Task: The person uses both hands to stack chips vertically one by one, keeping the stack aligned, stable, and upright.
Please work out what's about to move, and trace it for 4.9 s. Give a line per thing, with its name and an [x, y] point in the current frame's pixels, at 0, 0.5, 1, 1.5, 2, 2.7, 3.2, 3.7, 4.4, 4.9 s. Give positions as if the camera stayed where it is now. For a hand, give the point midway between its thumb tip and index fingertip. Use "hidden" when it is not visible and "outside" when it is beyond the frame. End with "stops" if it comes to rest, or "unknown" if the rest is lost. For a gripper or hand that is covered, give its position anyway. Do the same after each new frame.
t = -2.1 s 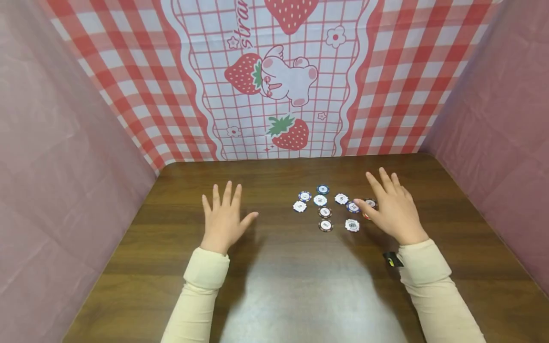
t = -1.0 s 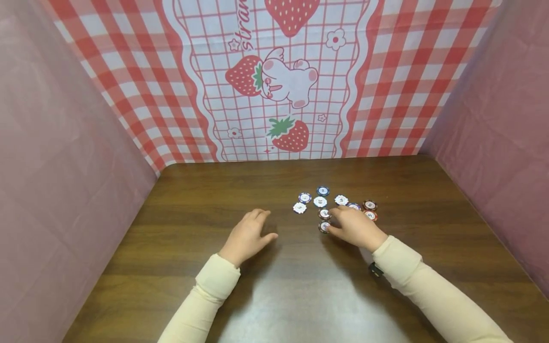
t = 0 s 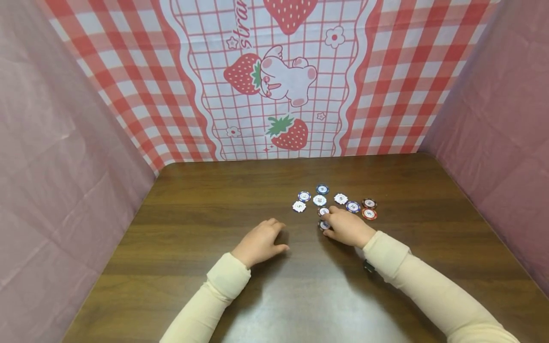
brown-rimmed poker chip: [324, 225] [323, 227] [322, 230] [311, 238] [303, 245] [298, 249] stops
left hand: [291, 236] [293, 239] [293, 238] [297, 240] [300, 245] [300, 250] stops
right hand: [328, 227] [329, 228] [329, 232] [318, 240] [310, 246] [306, 251] [304, 251] [313, 241] [340, 224] [350, 231]

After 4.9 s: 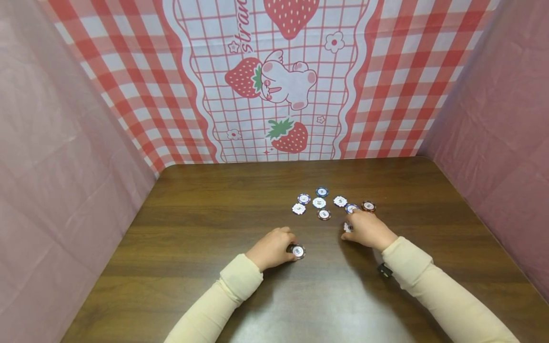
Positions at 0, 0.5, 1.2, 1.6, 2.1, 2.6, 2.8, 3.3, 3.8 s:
white poker chip: [348, 228] [349, 226] [349, 227] [346, 228] [333, 232] [319, 238] [313, 242] [302, 248] [299, 251]
right hand: [350, 233] [353, 231] [356, 229] [353, 229] [341, 235] [326, 242] [320, 244] [310, 250] [305, 251]

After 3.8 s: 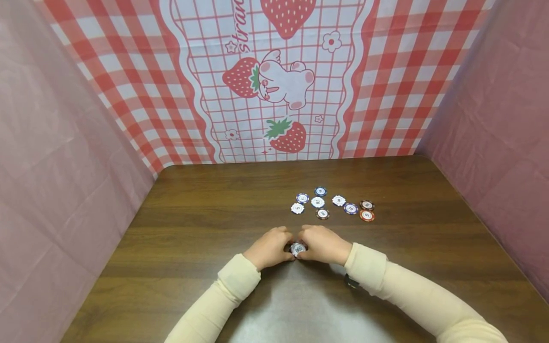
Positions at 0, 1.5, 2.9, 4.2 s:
right hand: [304, 250] [312, 243] [329, 216] [331, 217]

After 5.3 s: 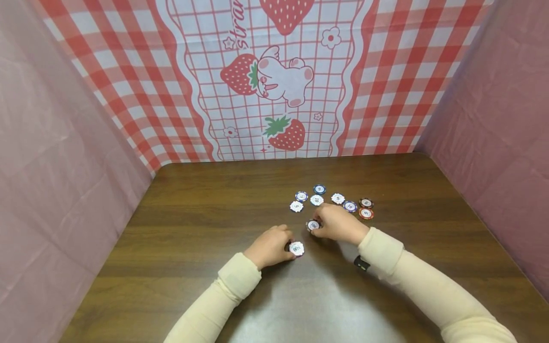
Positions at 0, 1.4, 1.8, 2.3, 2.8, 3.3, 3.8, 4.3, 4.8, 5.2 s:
brown-rimmed poker chip: [313, 225] [300, 247] stops
right hand: [319, 227] [307, 249] [305, 251] [304, 251] [304, 249] [308, 230] [307, 212] [301, 205] stops

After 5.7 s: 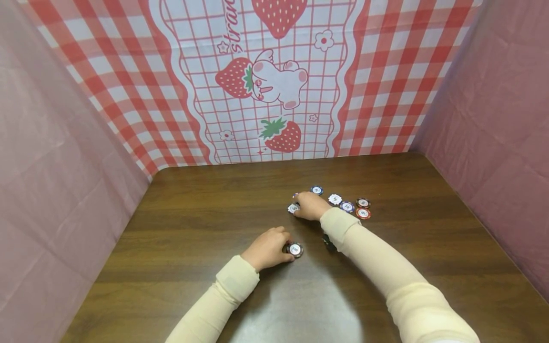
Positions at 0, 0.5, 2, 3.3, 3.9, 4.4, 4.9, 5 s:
white poker chip: [293, 208] [295, 210] [303, 228] [295, 247] stops
right hand: [298, 208] [301, 210] [309, 230] [301, 249] stops

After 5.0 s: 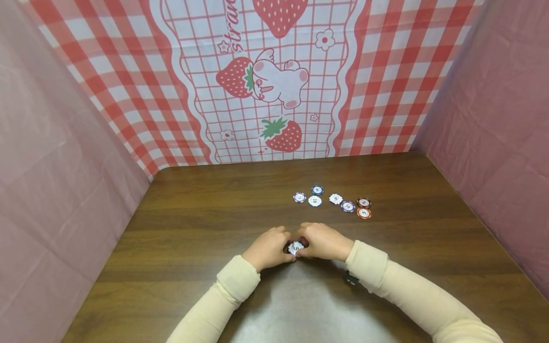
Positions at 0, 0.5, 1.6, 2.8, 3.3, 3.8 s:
right hand: [302, 248] [316, 231] [367, 213] stops

